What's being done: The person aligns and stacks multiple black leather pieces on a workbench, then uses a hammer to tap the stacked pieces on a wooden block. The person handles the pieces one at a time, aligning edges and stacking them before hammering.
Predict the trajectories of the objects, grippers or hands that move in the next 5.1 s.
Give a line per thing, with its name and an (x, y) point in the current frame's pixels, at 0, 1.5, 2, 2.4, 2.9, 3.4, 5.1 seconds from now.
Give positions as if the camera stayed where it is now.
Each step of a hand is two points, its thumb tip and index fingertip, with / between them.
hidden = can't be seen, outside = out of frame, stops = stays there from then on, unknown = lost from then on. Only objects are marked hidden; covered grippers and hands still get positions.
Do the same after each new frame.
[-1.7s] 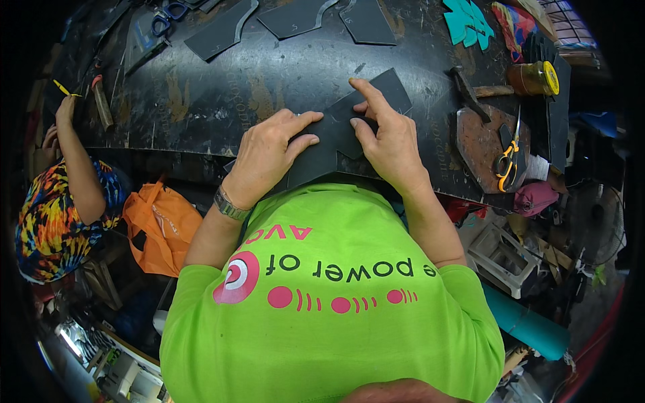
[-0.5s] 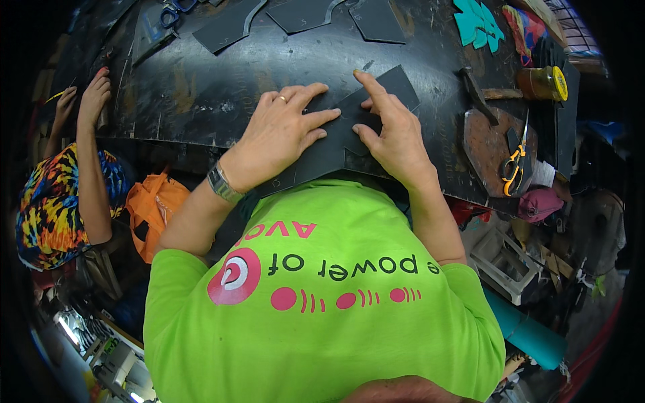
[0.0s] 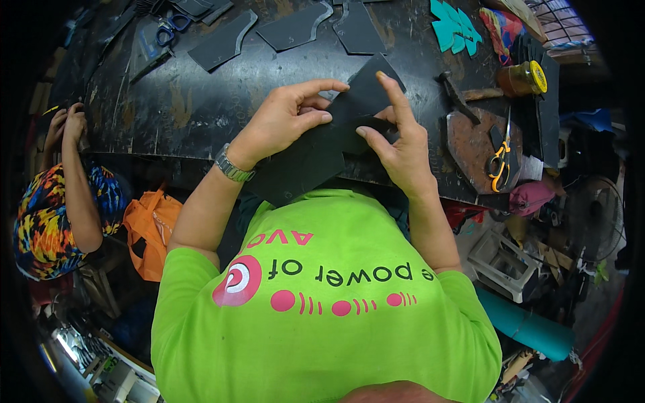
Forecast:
joined black leather panel: (328, 139) (339, 134) (339, 126) (322, 117) (310, 115) (314, 109) (550, 100)
left hand: (327, 120)/(342, 90) (340, 117)/(352, 81) (340, 116)/(368, 85) (347, 102)/(379, 61) (300, 153)/(294, 107) (320, 149)/(313, 99) (300, 134)/(298, 119)
right hand: (363, 133)/(379, 77) (364, 126)/(405, 86) (370, 118)/(366, 120) (347, 152)/(345, 139) (330, 164)/(347, 109) (306, 156)/(313, 99) (510, 59)/(528, 43)

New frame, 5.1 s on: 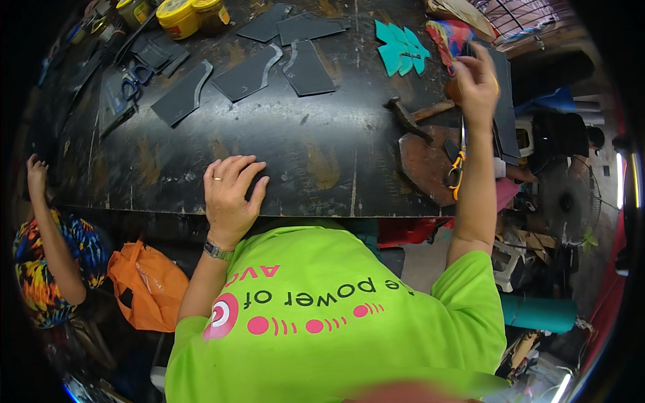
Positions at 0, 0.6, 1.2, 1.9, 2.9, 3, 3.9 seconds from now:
black leather piece with pale curved edge: (308, 71) (307, 77) (325, 120) (323, 119) (329, 129) stops
black leather piece with dark curved edge: (262, 25) (262, 25) (262, 25) (270, 18) (246, 64) (257, 83) (247, 170)
left hand: (262, 179)/(259, 166) (268, 180)/(263, 168) (198, 108)/(192, 92) (258, 29)/(255, 15) (222, 70)/(222, 54) (230, 92)/(231, 74) (236, 166)/(232, 150)
right hand: (457, 70)/(474, 50) (318, 99)/(319, 58) (337, 140)/(341, 97) (325, 134)/(331, 101) (314, 139)/(358, 84) (296, 144)/(352, 77) (359, 53)/(381, 30)

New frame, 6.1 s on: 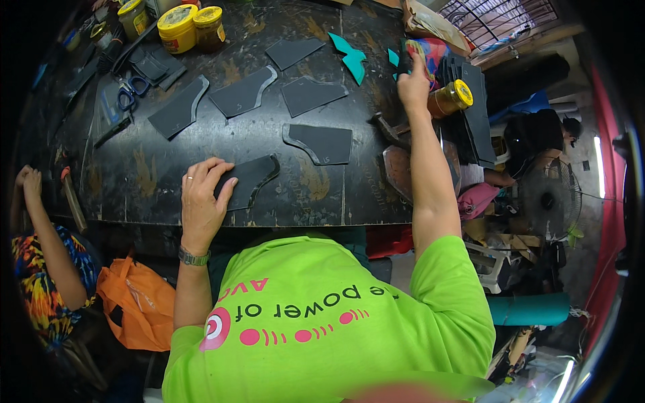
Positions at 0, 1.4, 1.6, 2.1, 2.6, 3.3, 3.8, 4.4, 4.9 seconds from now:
scalloped teal and black leather piece: (394, 58) (396, 59) (414, 68) (342, 88) (299, 195) (287, 182) (289, 173) stops
right hand: (402, 76)/(413, 56) (402, 78)/(408, 61) (420, 75)/(433, 62) (363, 115)/(380, 84) (341, 163)/(364, 117) (293, 168)/(283, 129) (291, 154)/(284, 121) (295, 158)/(291, 126) (291, 158)/(283, 133)

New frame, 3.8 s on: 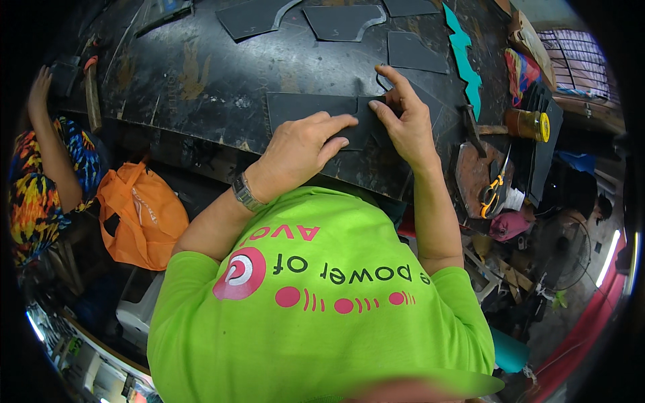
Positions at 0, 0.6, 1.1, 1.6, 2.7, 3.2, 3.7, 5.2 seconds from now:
scalloped teal and black leather piece: (367, 125) (368, 128) (367, 127) (365, 129) (358, 136) (345, 139) (338, 140) (354, 134)
left hand: (341, 145)/(349, 116) (344, 144)/(344, 103) (344, 143)/(344, 102) (346, 145)/(346, 107) (335, 147)/(339, 133) (333, 140)/(328, 107) (310, 146)/(315, 110) (319, 158)/(324, 124)
right hand: (373, 105)/(380, 69) (377, 111)/(386, 76) (373, 110)/(374, 80) (368, 116)/(363, 104) (356, 120)/(363, 103) (348, 139)/(368, 90) (344, 147)/(348, 105) (356, 134)/(381, 88)

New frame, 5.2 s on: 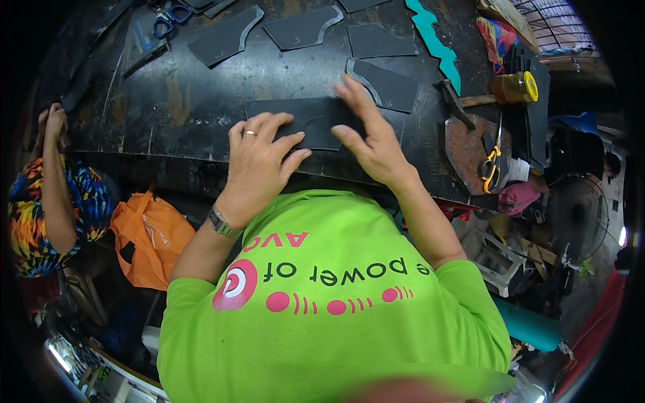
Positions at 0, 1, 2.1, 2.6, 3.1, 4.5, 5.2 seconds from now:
black leather piece with pale curved edge: (388, 87) (367, 110) (382, 108) (381, 107) (380, 110) (366, 83) (365, 89)
black leather piece with dark curved edge: (282, 117) (248, 148) (252, 145) (252, 142) (253, 142) (287, 180) (290, 183)
scalloped teal and black leather piece: (333, 131) (330, 152) (332, 139) (333, 139) (337, 137) (335, 148) (332, 151)
left hand: (304, 160)/(302, 127) (322, 137)/(320, 122) (324, 126)/(325, 113) (326, 126)/(330, 113) (329, 129)/(334, 113) (351, 123)/(369, 94) (347, 126)/(366, 100)
right hand: (333, 131)/(348, 81) (390, 118)/(377, 77) (364, 124)/(360, 87) (363, 125)/(359, 88) (360, 126)/(355, 86) (368, 127)/(404, 84) (368, 124)/(384, 96)

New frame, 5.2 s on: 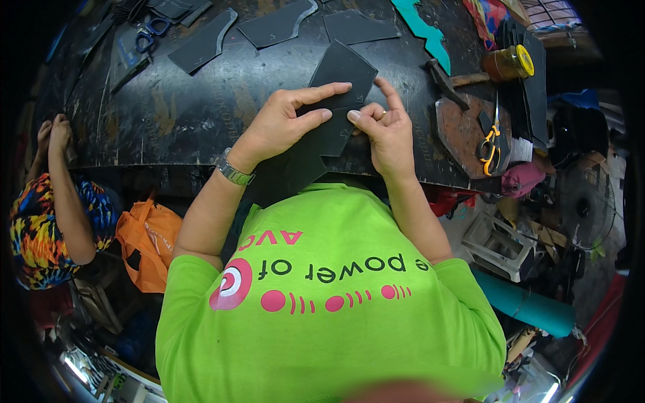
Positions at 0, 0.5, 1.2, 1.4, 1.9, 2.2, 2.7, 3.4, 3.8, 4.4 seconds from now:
black leather piece with pale curved edge: (345, 77) (358, 87) (352, 85) (350, 85) (376, 97) (448, 124) (529, 107) hidden hidden hidden
black leather piece with dark curved edge: (277, 179) (234, 125) (240, 127) (240, 125) (261, 117) (311, 75) (525, 49) hidden hidden hidden
scalloped teal and black leather piece: (317, 143) (312, 119) (303, 113) (303, 112) (307, 110) (365, 108) (534, 77) hidden hidden hidden
black curved leather piece: (359, 26) (359, 26) (359, 26) (359, 26) (359, 26) (359, 26) (359, 26) (353, 31) (358, 100) (378, 103)
black leather piece with pale curved edge: (275, 25) (275, 25) (275, 25) (275, 25) (275, 25) (275, 25) (275, 25) (275, 25) (275, 25) (297, 57)
scalloped teal leather piece: (434, 42) (434, 42) (434, 42) (434, 42) (434, 42) (434, 42) (434, 42) (434, 42) (434, 42) (424, 31)
left hand: (329, 116)/(346, 88) (326, 103)/(343, 58) (290, 152)/(279, 104) (286, 156)/(269, 105) (304, 140)/(288, 88) (274, 139)/(259, 104) (273, 131)/(271, 119) (282, 130)/(281, 122) (274, 80)/(275, 72) (288, 78)/(291, 54)
right hand: (352, 113)/(368, 82) (367, 119)/(380, 114) (321, 149)/(345, 92) (334, 128)/(364, 71) (308, 122)/(298, 78) (384, 98)/(372, 61) (547, 85)/(563, 77) (362, 36)/(375, 6) (369, 89)/(327, 58) (414, 37)/(431, 11)

